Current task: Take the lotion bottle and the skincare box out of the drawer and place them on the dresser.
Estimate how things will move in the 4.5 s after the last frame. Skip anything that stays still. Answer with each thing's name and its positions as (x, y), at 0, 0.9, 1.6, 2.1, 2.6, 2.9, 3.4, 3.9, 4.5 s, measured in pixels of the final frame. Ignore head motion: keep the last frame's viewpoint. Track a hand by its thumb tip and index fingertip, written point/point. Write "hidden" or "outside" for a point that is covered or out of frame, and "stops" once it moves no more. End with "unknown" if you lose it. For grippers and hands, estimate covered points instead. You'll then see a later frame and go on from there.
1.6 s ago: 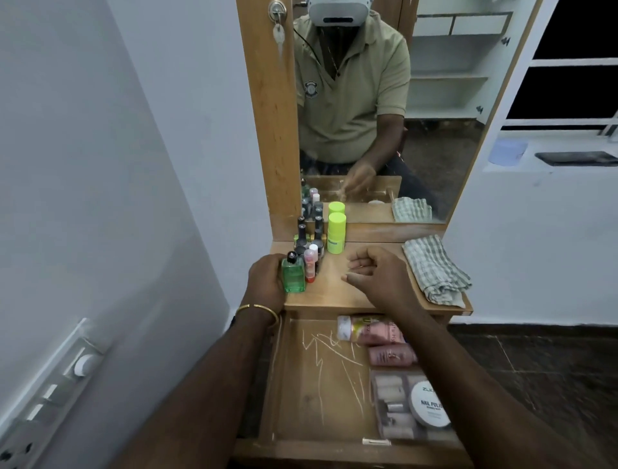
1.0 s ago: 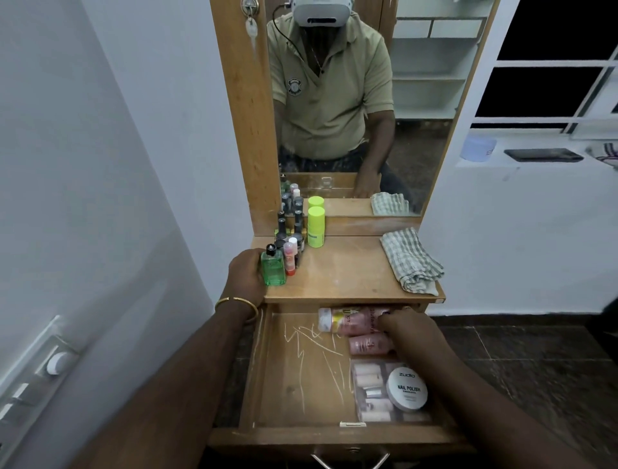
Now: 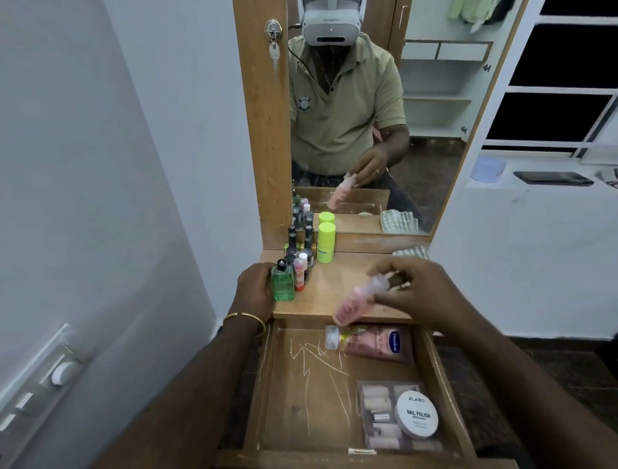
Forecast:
small pink bottle with white cap: (359, 301) (343, 242) (344, 243) (344, 243) (346, 243) (346, 243) (346, 243) (346, 243) hidden
pink Vaseline lotion tube: (371, 341) (371, 341) (371, 341) (371, 341) (371, 341) (370, 343) (376, 352) (376, 309) (338, 243)
left hand: (275, 276)/(278, 273) (280, 274)/(283, 276) (278, 275)/(280, 274) (277, 276)/(279, 270) (277, 296)/(282, 296) (345, 353)/(351, 338) (346, 344)/(345, 331) (350, 352)/(339, 334) (334, 283)/(332, 265)
right hand: (372, 301)/(370, 279) (348, 228)/(342, 215) (346, 226)/(344, 215) (350, 231)/(349, 216) (365, 333)/(363, 321) (370, 362)/(363, 356) (368, 364)/(358, 363) (353, 335)/(365, 336) (339, 283)/(350, 265)

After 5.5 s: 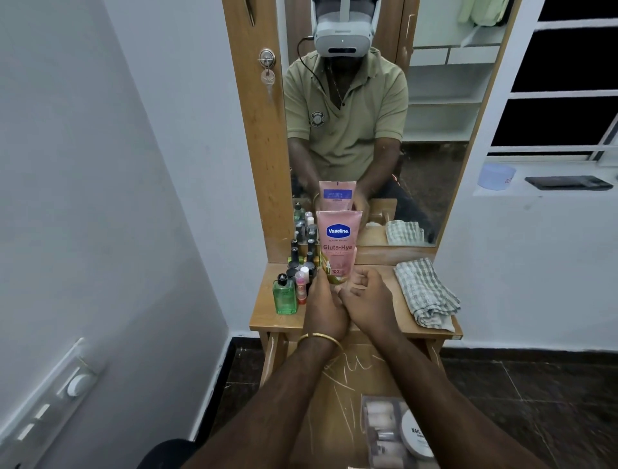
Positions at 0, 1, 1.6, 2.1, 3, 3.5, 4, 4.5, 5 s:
round white nail polish remover jar: (415, 433) (394, 415) (325, 305) (330, 304) stops
clear plastic skincare box: (392, 433) (392, 433) (392, 433) (392, 433) (408, 436) (407, 433) (392, 347) (381, 321) (378, 319)
left hand: (337, 288)/(333, 267) (339, 377)/(337, 365) (334, 374)/(330, 364) (361, 401)/(358, 371) (388, 409)/(382, 392) (395, 401)/(389, 398) (362, 331)/(361, 331) (365, 328)/(359, 326) (366, 323)/(354, 325)
right hand: (339, 286)/(354, 269) (394, 440)/(385, 397) (317, 324)/(317, 284) (358, 336)/(370, 337) (406, 359)/(412, 352) (406, 363)/(413, 357) (455, 311)/(459, 310) (409, 334)/(417, 323) (392, 330)/(395, 316)

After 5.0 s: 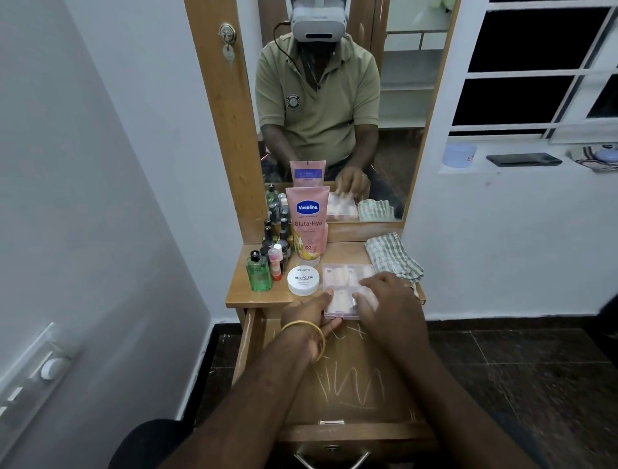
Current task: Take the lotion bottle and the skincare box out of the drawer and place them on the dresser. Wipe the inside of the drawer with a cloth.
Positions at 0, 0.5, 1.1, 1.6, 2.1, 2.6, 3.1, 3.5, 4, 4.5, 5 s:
clear plastic skincare box: (348, 288) (339, 287) (354, 271) stops
green and white checked cloth: (394, 257) (394, 257) (390, 254) (397, 255) (327, 316) (328, 351) (350, 348) (336, 340) (320, 348) (250, 325) (240, 329)
left hand: (336, 293)/(326, 296) (343, 323)/(336, 300) (348, 287)/(343, 288) (347, 283)/(342, 282) (324, 304)/(334, 301) (292, 319)/(316, 323) (310, 311)/(303, 319) (324, 329)/(328, 330) (205, 308)/(225, 316) (201, 313)/(234, 304) (208, 314)/(238, 305)
right hand: (360, 297)/(363, 285) (342, 281)/(343, 270) (387, 259)/(412, 267) (392, 258)/(409, 253) (334, 358)/(336, 330) (353, 329)/(349, 323) (347, 338)/(349, 322) (330, 317)/(334, 306) (309, 330)/(312, 321) (260, 348)/(249, 323) (244, 334)/(234, 307)

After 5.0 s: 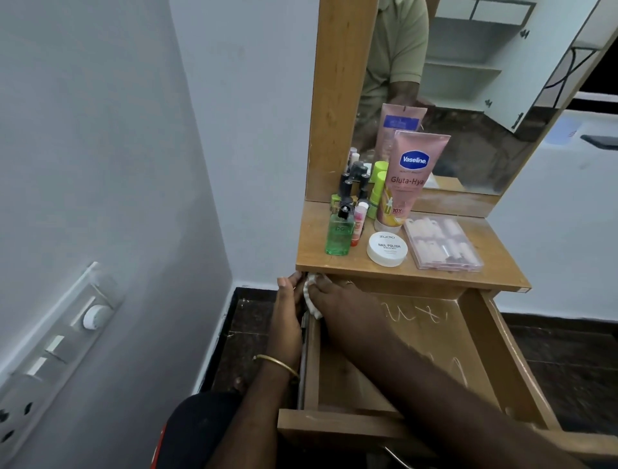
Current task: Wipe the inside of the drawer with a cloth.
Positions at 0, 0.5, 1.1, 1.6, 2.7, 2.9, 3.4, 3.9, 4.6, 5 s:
green and white checked cloth: (312, 296) (314, 294) (313, 295) (322, 320) (334, 409) (336, 414) (324, 334) (343, 406) (323, 297) (301, 302)
left hand: (286, 274)/(309, 268) (287, 283)/(311, 271) (283, 286)/(307, 270) (273, 282)/(301, 272) (276, 293)/(301, 285) (270, 294)/(300, 287) (269, 295)/(299, 290) (270, 295)/(301, 287) (275, 295)/(303, 288) (275, 297)/(314, 293)
right hand: (320, 303)/(306, 271) (325, 304)/(309, 272) (325, 301)/(312, 278) (326, 326)/(306, 303) (332, 410)/(314, 409) (340, 409)/(306, 410) (333, 334)/(306, 322) (340, 403)/(319, 422) (328, 296)/(323, 278) (314, 310)/(306, 295)

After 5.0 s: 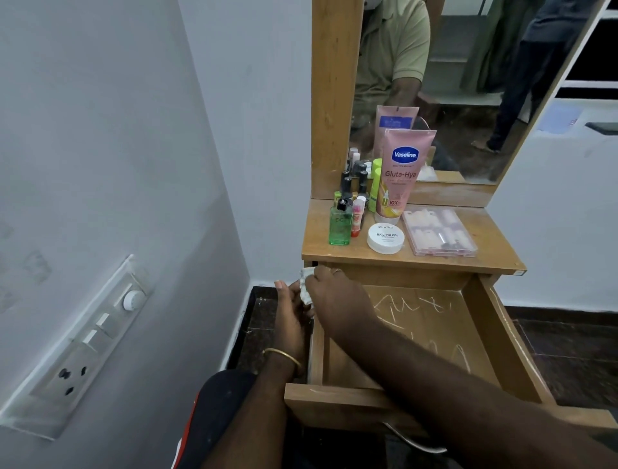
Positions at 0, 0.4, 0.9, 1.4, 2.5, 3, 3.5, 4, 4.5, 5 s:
green and white checked cloth: (306, 286) (309, 279) (313, 349) (362, 370) (483, 385) (494, 387) (381, 388) (362, 406) (316, 403) (359, 410)
left hand: (282, 281)/(319, 280) (283, 281)/(313, 279) (261, 288)/(306, 280) (259, 293)/(315, 287) (262, 293)/(316, 289) (262, 294)/(316, 289) (262, 293)/(313, 290) (261, 294)/(310, 290) (314, 289)/(321, 295) (397, 297)/(381, 293)
right hand: (318, 293)/(310, 281) (324, 283)/(314, 271) (322, 361)/(303, 338) (370, 373)/(345, 374) (489, 382)/(462, 388) (506, 387)/(481, 396) (407, 385)/(365, 383) (377, 424)/(350, 411) (341, 410)/(306, 403) (368, 419)/(338, 412)

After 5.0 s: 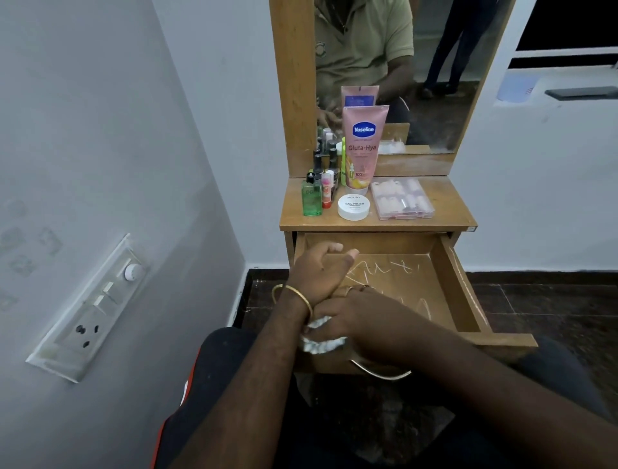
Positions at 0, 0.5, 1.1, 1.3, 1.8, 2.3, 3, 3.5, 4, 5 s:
green and white checked cloth: (322, 338) (403, 337) (465, 328) (421, 336) (499, 317) (491, 325) (500, 327) (488, 322) (493, 324) (465, 271)
left hand: (356, 251)/(346, 251) (333, 236)/(338, 249) (388, 231)/(388, 249) (404, 241)/(401, 261) (412, 248)/(409, 268) (448, 253)/(434, 275) (442, 257)/(435, 277) (441, 260)/(431, 282) (442, 260)/(428, 285) (447, 269)/(438, 270)
right hand: (326, 342)/(306, 343) (415, 338)/(391, 333) (475, 346)/(455, 334) (433, 352)/(409, 337) (533, 337)/(508, 341) (507, 358)/(484, 349) (519, 342)/(487, 318) (496, 328)/(472, 321) (506, 330)/(483, 326) (482, 288)/(455, 261)

